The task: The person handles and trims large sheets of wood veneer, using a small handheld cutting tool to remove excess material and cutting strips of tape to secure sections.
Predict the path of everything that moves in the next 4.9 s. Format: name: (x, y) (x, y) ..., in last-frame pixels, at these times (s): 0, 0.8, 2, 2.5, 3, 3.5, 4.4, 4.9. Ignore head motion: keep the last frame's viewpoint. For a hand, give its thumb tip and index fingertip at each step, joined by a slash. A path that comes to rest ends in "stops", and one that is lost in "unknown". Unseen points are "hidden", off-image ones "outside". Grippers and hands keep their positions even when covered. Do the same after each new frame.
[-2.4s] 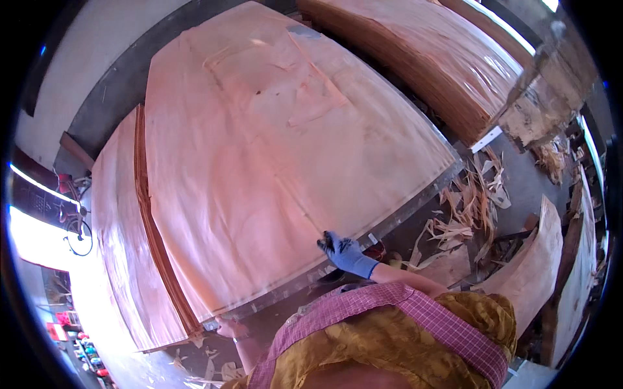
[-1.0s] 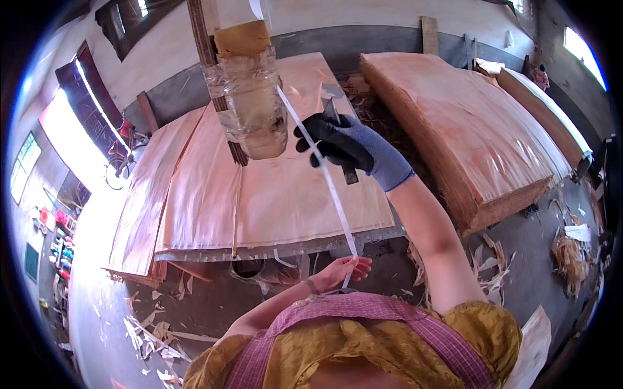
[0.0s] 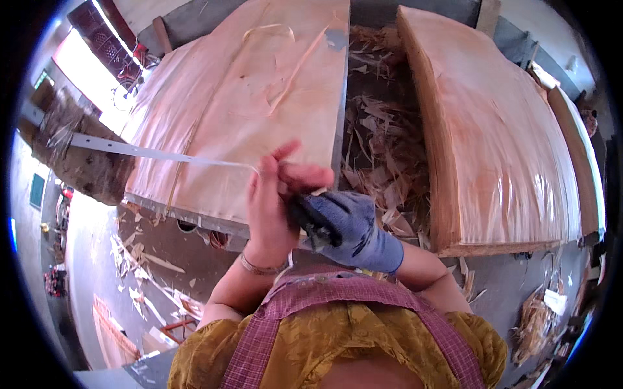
small metal cutting knife: (310, 222) (384, 122) (359, 110) (355, 102) (358, 106) (351, 80) (319, 51) (281, 58)
white perforated tape strip: (200, 160) (360, 113) (324, 105) (330, 103) (342, 101) (343, 83) (337, 90) (338, 71)
left hand: (275, 162)/(297, 141) (339, 107)/(339, 111) (295, 102)/(291, 104) (344, 111)/(333, 100) (347, 105)/(340, 93) (327, 89)/(321, 84) (301, 76)/(301, 76) (289, 75)/(281, 75)
right hand: (308, 227)/(298, 204) (378, 121)/(373, 117) (353, 109)/(353, 112) (355, 101)/(353, 101) (350, 104)/(350, 107) (349, 78)/(344, 82) (321, 52)/(316, 51) (282, 58)/(277, 58)

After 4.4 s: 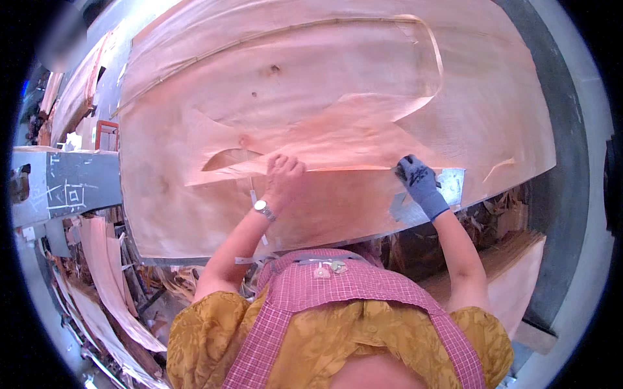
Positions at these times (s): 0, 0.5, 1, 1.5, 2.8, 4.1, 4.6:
small metal cutting knife: (401, 171) (368, 104) (339, 86) (349, 82) (334, 76) (302, 68) (288, 77)
white perforated tape strip: (249, 261) (292, 253) (286, 202) (287, 175) stops
long irregular veneer offcut with a leaf-shaped hole: (326, 144) (330, 145) (299, 128) (287, 109) (283, 114) stops
left hand: (302, 173)/(302, 173) (301, 151)/(296, 135) (264, 117)/(259, 116) (286, 105)/(268, 86) (295, 112)/(277, 86) (295, 95)/(280, 76) (266, 83)/(260, 78)
right hand: (398, 176)/(402, 166) (365, 108)/(366, 98) (333, 90)/(338, 82) (342, 81)/(340, 67) (321, 78)/(318, 67) (300, 70)/(304, 61) (289, 79)/(293, 74)

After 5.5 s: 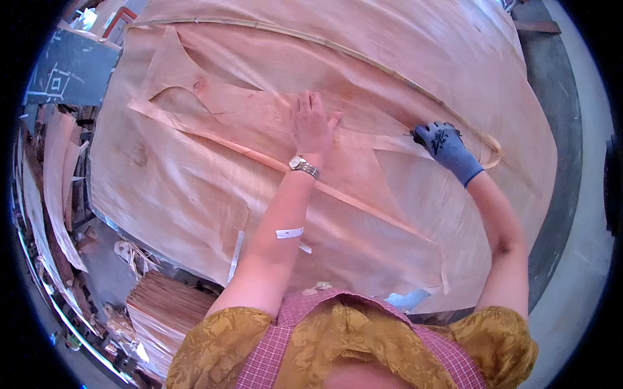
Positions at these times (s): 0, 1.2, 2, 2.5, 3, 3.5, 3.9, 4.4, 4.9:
small metal cutting knife: (419, 135) (409, 151) (356, 247) (305, 206) (342, 204) (368, 230) (455, 249) (425, 147) (389, 127)
white perforated tape strip: (291, 234) (284, 226) (272, 234) (272, 233) (297, 229) (311, 234) (391, 260) (410, 189) (426, 198)
long irregular veneer offcut with a leaf-shaped hole: (307, 136) (307, 136) (304, 172) (317, 190) stops
small leaf-shaped veneer patch: hidden (337, 95) (363, 121) (355, 121) stops
left hand: (338, 115)/(316, 92) (334, 111)/(319, 72) (351, 153)/(364, 103) (363, 139)/(353, 96) (359, 144)/(356, 105) (340, 143)/(348, 117) (342, 143)/(348, 116) (354, 139)/(370, 119) (356, 144)/(375, 124)
right hand: (412, 134)/(413, 131) (412, 157)/(416, 148) (362, 243)/(359, 226) (288, 203)/(281, 193) (321, 209)/(314, 206) (368, 221)/(361, 224) (458, 245)/(456, 246) (410, 153)/(412, 152) (381, 139)/(393, 135)

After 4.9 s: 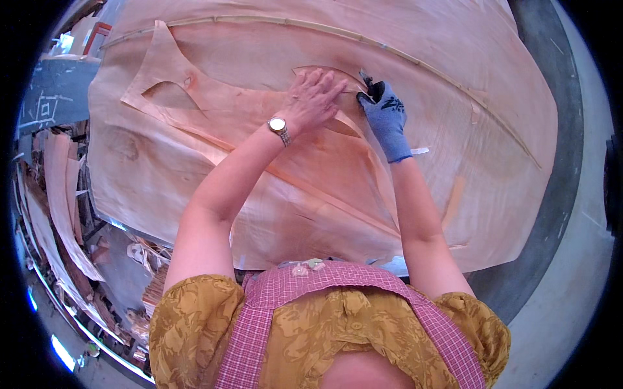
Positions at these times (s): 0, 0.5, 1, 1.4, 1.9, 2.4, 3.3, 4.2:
small metal cutting knife: (368, 83) (385, 93) (385, 106) (373, 83) (330, 67) (343, 194) (410, 216) (480, 259)
white perforated tape strip: (417, 151) (366, 96) (372, 110) (360, 81) (327, 78) (308, 205) (285, 324) (365, 318)
long irregular veneer offcut with a leaf-shaped hole: (302, 149) (302, 149) (302, 149) (302, 149) (302, 149) (302, 149) (307, 140) (412, 208)
left hand: (335, 104)/(351, 81) (346, 106)/(361, 85) (352, 119)/(368, 95) (339, 105)/(339, 78) (314, 85)/(319, 67) (313, 79)/(319, 64) (324, 241)/(317, 226) (408, 239)/(409, 238)
right hand: (361, 95)/(374, 91) (369, 101)/(374, 104) (372, 118)/(372, 123) (370, 92)/(367, 85) (338, 77)/(339, 76) (332, 214)/(330, 199) (415, 226)/(420, 221) (475, 257)/(489, 248)

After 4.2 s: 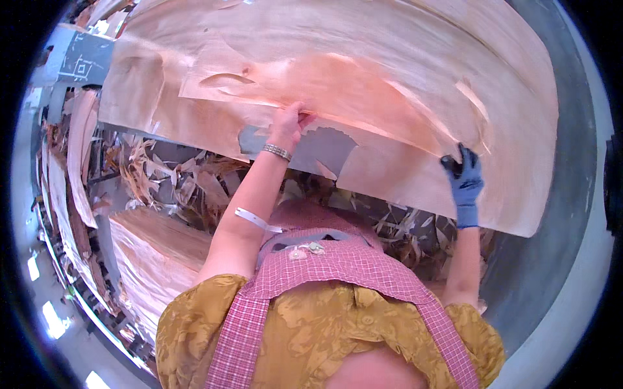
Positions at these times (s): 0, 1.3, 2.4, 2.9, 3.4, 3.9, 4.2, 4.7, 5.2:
small metal cutting knife: (450, 163) (346, 60) (367, 163) (348, 79) (363, 44) (377, 43) (352, 153) (389, 155) (386, 146)
white perforated tape strip: (257, 221) (254, 262) (252, 238) (254, 243) (246, 241) (235, 235) (250, 228) (230, 217) (235, 213)
long irregular veneer offcut with a leaf-shaped hole: (326, 92) (286, 135) (303, 111) (297, 113) (296, 109) (297, 110) (298, 109) (298, 77) (305, 93)
left hand: (302, 102)/(303, 102) (254, 151)/(258, 148) (256, 121)/(254, 120) (230, 140)/(210, 139) (229, 137)/(199, 135) (240, 113)/(229, 121) (240, 106)/(243, 115) (219, 64)/(220, 66) (230, 96)/(232, 98)
right hand: (442, 162)/(458, 141) (346, 61)/(346, 45) (376, 161)/(363, 148) (350, 81)/(349, 63) (361, 41)/(364, 29) (373, 43)/(373, 31) (354, 149)/(353, 130) (376, 151)/(385, 127) (390, 148)/(388, 137)

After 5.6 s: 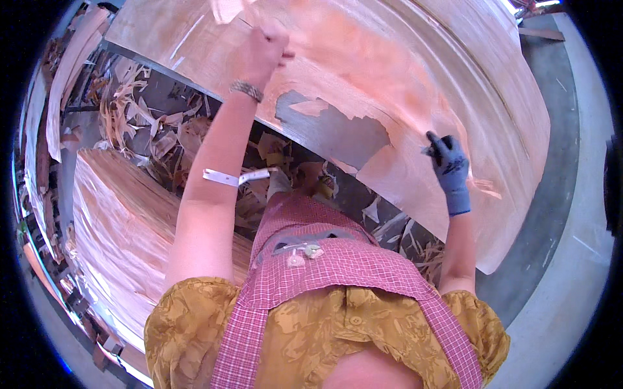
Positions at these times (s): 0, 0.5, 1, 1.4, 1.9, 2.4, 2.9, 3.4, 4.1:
small metal cutting knife: (431, 152) (384, 181) (375, 191) (369, 183) (370, 185) (364, 173) (354, 135) (281, 99) (267, 116)
white perforated tape strip: (238, 180) (237, 208) (240, 218) (244, 226) (247, 228) (253, 230) (248, 226) (235, 220) (240, 216)
long irregular veneer offcut with a leaf-shaped hole: (355, 56) (331, 103) (316, 104) (317, 114) (318, 114) (320, 114) (293, 102) (250, 109) (250, 109)
left hand: (289, 31)/(279, 30) (260, 84)/(258, 90) (256, 98)/(240, 93) (269, 109)/(242, 98) (264, 107)/(240, 97) (265, 110)/(245, 105) (279, 115)/(243, 95) (255, 105)/(239, 93) (251, 100)/(241, 88)
right hand: (434, 151)/(431, 135) (394, 179)/(382, 162) (383, 189)/(371, 170) (378, 191)/(362, 175) (377, 193)/(362, 176) (365, 174)/(367, 151) (354, 143)/(357, 124) (281, 107)/(288, 101) (275, 126)/(278, 114)

